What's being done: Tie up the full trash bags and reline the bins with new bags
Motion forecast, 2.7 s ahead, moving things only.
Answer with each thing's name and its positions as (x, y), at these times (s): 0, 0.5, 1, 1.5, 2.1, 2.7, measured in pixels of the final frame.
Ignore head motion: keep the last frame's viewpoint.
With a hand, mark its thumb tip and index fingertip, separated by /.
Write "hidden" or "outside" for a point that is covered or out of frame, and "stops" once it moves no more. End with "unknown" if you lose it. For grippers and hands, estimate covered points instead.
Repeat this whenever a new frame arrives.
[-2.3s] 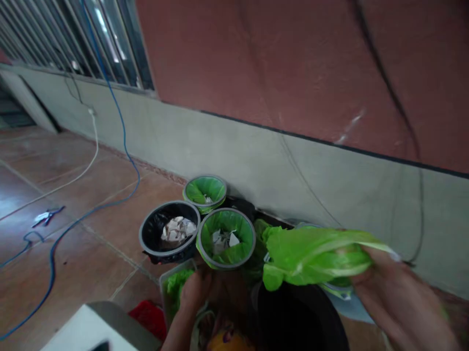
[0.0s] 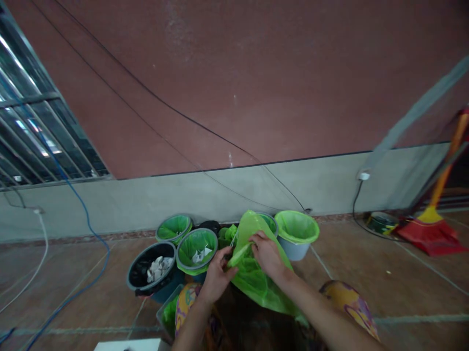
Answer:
green plastic trash bag: (258, 265) (253, 258) (250, 237) (249, 258) (265, 246) (259, 272)
left hand: (235, 269)/(233, 248) (206, 260)/(209, 250) (218, 257)/(220, 247) (206, 258)/(207, 248) (224, 257)/(228, 243) (211, 260)/(213, 251)
right hand: (256, 244)/(248, 243) (275, 245)/(269, 236) (245, 240)/(237, 225) (273, 230)/(265, 225) (238, 251)/(232, 246) (282, 249)/(271, 234)

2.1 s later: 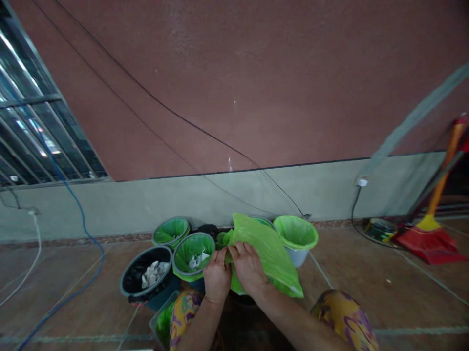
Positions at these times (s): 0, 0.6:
green plastic trash bag: (264, 253) (257, 281)
left hand: (222, 264)/(226, 249) (208, 267)/(210, 257)
right hand: (236, 259)/(229, 252) (281, 257)/(270, 241)

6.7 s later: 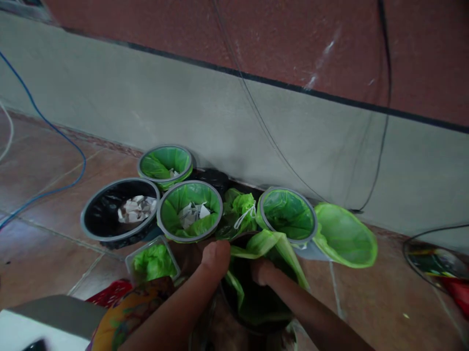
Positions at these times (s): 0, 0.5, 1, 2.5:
green plastic trash bag: (264, 278) (261, 274) (259, 277) (257, 270)
left hand: (220, 253)/(224, 253) (220, 253)/(223, 252) (219, 251)/(222, 249) (230, 228)/(231, 231)

